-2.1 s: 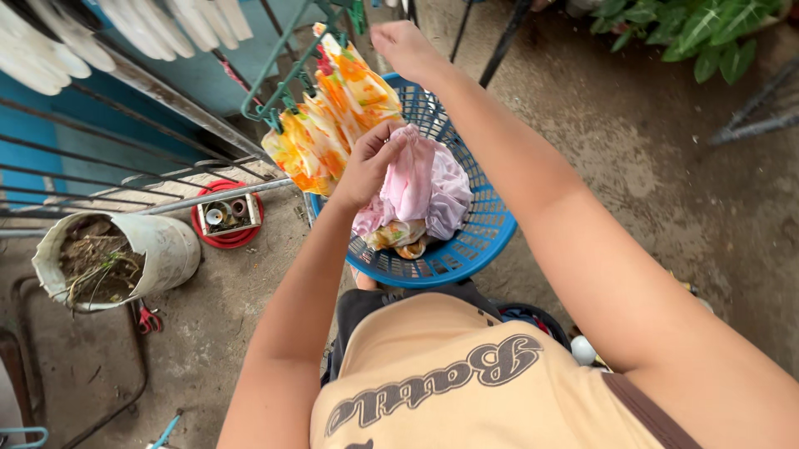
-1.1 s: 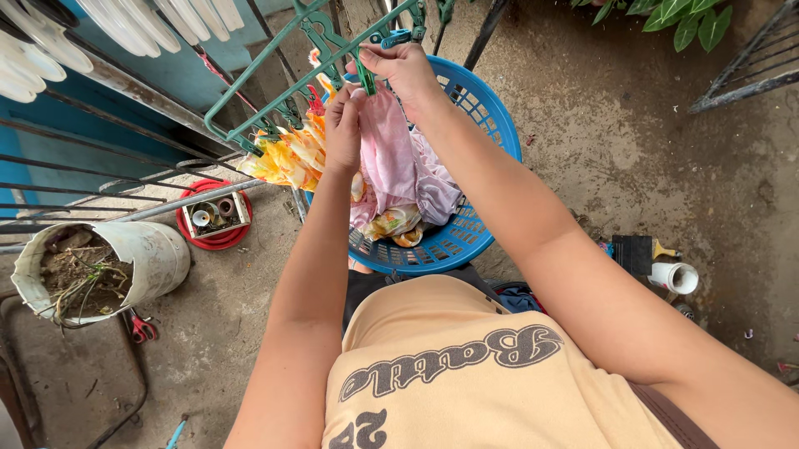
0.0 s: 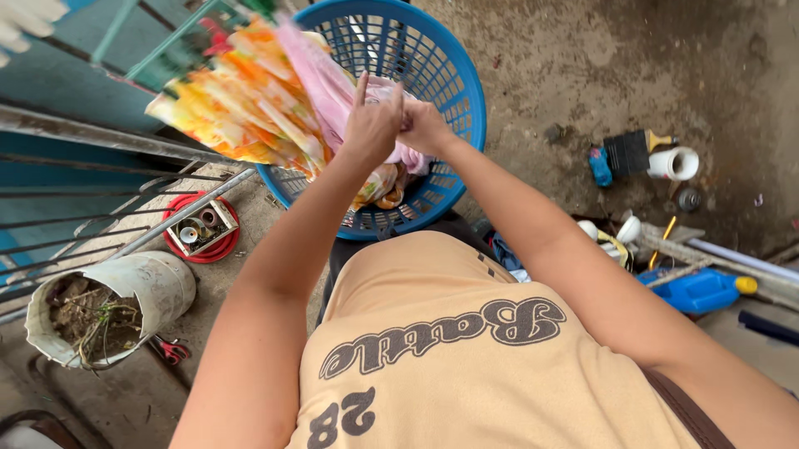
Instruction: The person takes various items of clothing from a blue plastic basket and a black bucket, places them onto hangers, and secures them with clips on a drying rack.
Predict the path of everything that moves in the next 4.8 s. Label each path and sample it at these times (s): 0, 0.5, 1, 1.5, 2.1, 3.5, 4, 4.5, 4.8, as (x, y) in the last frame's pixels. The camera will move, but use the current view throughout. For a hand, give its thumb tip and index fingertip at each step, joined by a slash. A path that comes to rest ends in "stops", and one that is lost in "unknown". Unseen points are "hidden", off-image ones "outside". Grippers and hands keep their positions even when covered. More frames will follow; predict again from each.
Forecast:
pink cloth: (335, 100) (357, 113) (342, 117) (391, 106) (401, 92) (392, 150) (382, 149) (366, 159) (376, 152)
green clip hanger: (169, 37) (169, 37) (169, 37) (169, 37) (169, 37) (169, 37) (169, 37) (156, 36) (189, 23)
orange and yellow floral cloth: (243, 106) (243, 106) (243, 106) (243, 106) (243, 106) (243, 106) (243, 106) (199, 125) (207, 99)
left hand: (390, 114)/(397, 97) (318, 81)/(320, 86) (301, 117)/(288, 126) (435, 56)/(433, 55) (358, 34)/(386, 25) (404, 124)/(411, 125) (390, 117)/(391, 121) (373, 104)/(369, 116) (368, 107)/(361, 111)
right hand: (396, 125)/(406, 122) (432, 127)/(434, 119) (378, 101)/(376, 90) (452, 47)/(446, 39) (493, 36)/(519, 42) (488, 81)/(471, 89) (371, 12)/(365, 14) outside (350, 39)/(340, 33)

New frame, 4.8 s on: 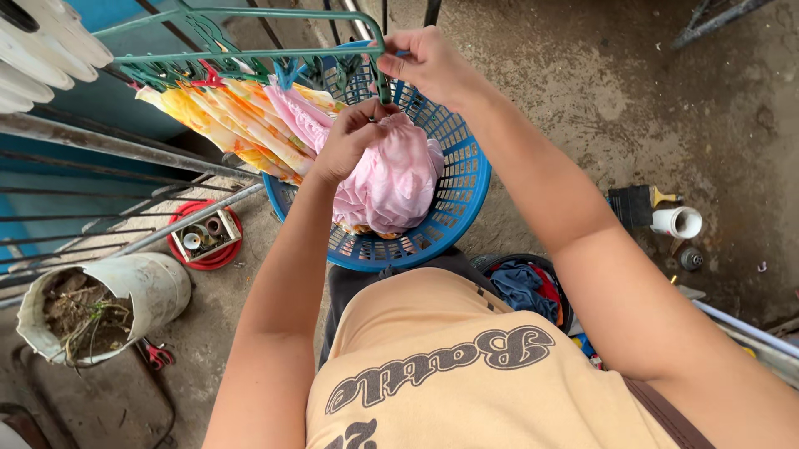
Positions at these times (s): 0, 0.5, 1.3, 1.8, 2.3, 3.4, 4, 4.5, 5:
pink cloth: (390, 172) (393, 177) (412, 151) (409, 155) (397, 146) (403, 149) (391, 147) (403, 153) (408, 153)
green clip hanger: (237, 52) (266, 134) (259, 42) (261, 53) (257, 61) (246, 51) (250, 80) (279, 53) (307, 60)
orange and yellow floral cloth: (243, 122) (249, 143) (257, 110) (258, 112) (243, 119) (257, 102) (245, 128) (257, 103) (271, 97)
left hand: (386, 128)/(379, 131) (388, 110)/(383, 115) (391, 165)/(389, 163) (400, 132)/(390, 139) (376, 81)/(377, 90) (389, 133)/(384, 140) (347, 86)/(360, 86) (383, 175)/(387, 154) (371, 120)/(363, 122)
right hand: (376, 62)/(366, 56) (388, 84)/(382, 64) (394, 23)/(389, 3) (397, 46)/(381, 19) (384, 55)/(365, 32) (342, 52)/(349, 16) (345, 53)/(353, 43) (326, 69)/(326, 43) (344, 69)/(350, 51)

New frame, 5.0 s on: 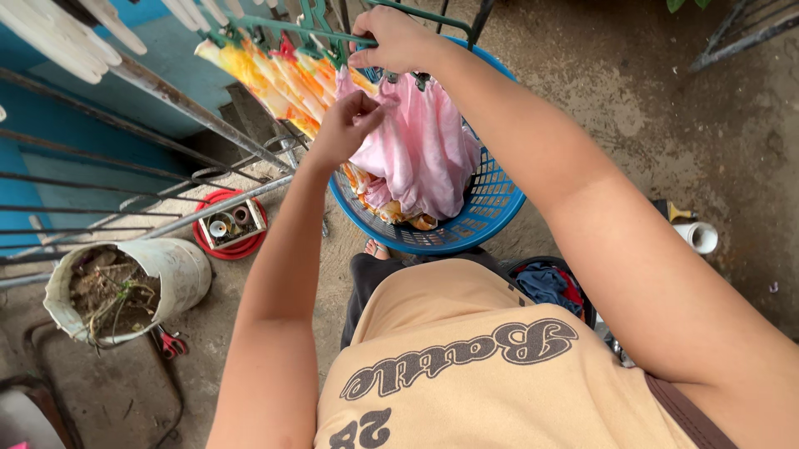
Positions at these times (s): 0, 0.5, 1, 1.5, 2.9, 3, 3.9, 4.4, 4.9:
pink cloth: (416, 147) (427, 138) (415, 145) (447, 125) (753, 357) (756, 350) (573, 333) (569, 303) (568, 300)
green clip hanger: (322, 25) (324, 34) (361, 37) (427, 27) outside outside (694, 270) (723, 278) (738, 287)
orange and yellow floral cloth: (285, 85) (287, 106) (332, 132) (376, 89) outside outside (556, 225) (600, 223) (614, 230)
left hand: (380, 115)/(372, 117) (379, 88)/(378, 91) outside (352, 75)/(317, 24) (624, 97)/(648, 106) (633, 92)/(649, 98) (451, 281)/(451, 264) (448, 205)/(441, 183) (464, 200)/(453, 183)
right hand: (355, 65)/(361, 48) (367, 68)/(374, 53) (367, 60)/(372, 61) (445, 64)/(449, 65) outside outside (647, 293)/(641, 292) (651, 295)/(645, 293) (660, 308)/(654, 308)

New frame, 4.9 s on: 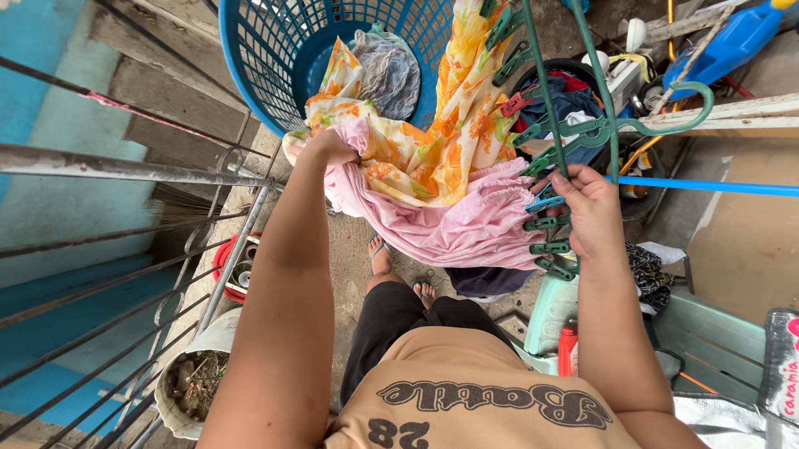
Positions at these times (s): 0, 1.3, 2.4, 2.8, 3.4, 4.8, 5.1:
pink cloth: (456, 224) outside outside outside hidden hidden hidden
green clip hanger: (581, 131) (231, 361) outside outside hidden hidden hidden
orange and yellow floral cloth: (443, 137) outside outside outside hidden hidden hidden
left hand: (354, 159)/(339, 147) outside outside outside (206, 361)/(181, 346) (330, 230)/(322, 206) (322, 228)/(311, 206)
right hand: (555, 174)/(551, 176) (345, 278)/(316, 273) outside outside (255, 309)/(249, 307) (368, 210)/(361, 209) (365, 202)/(359, 202)

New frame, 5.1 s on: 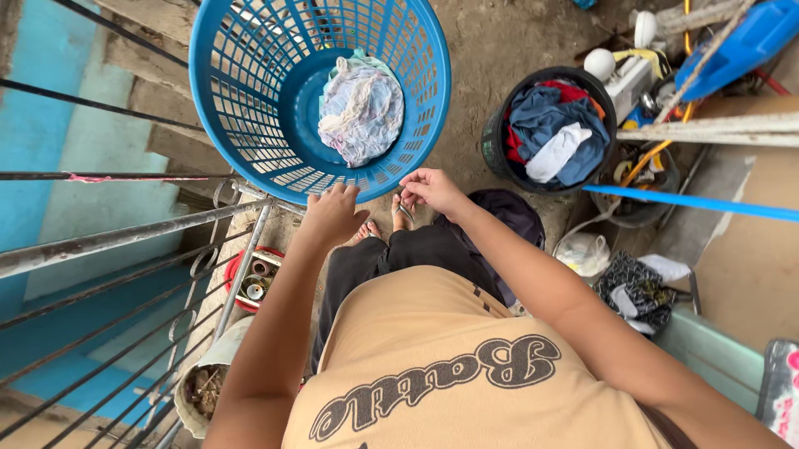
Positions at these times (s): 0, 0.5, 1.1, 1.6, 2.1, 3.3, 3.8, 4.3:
white printed underwear: (361, 110) (361, 110) (331, 122) (305, 117) (288, 112) (312, 68) (303, 67) (289, 84)
left hand: (368, 214)/(355, 191) (355, 185)/(341, 166) (346, 164)/(333, 158) (350, 166)/(326, 165) (266, 64)/(264, 58) outside (246, 103)/(245, 81) (202, 105)/(200, 89)
right hand: (409, 184)/(403, 185) (381, 145)/(380, 151) (368, 126)/(362, 121) (324, 152)/(320, 151) (294, 81)/(268, 41) (296, 24)/outside outside outside

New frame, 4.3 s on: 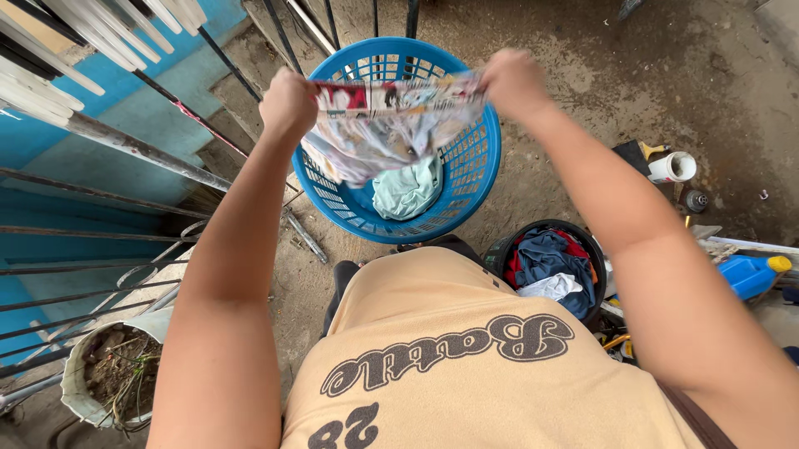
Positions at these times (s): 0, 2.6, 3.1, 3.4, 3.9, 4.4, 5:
white printed underwear: (390, 125) (302, 159) (347, 149) (361, 148) (385, 147) (387, 147) (338, 158)
black plastic hanger: hidden (328, 70) (477, 72) (457, 72) (414, 84) (377, 83) (363, 89)
left hand: (313, 103)/(318, 91) (280, 95)/(287, 61) (354, 40)/(362, 22) unknown
right hand: (488, 77)/(485, 68) (318, 5)/outside (482, 92)/(459, 95) (469, 106)/(453, 106) (473, 88)/(476, 84) (423, 84)/(434, 77) (407, 87)/(411, 78)

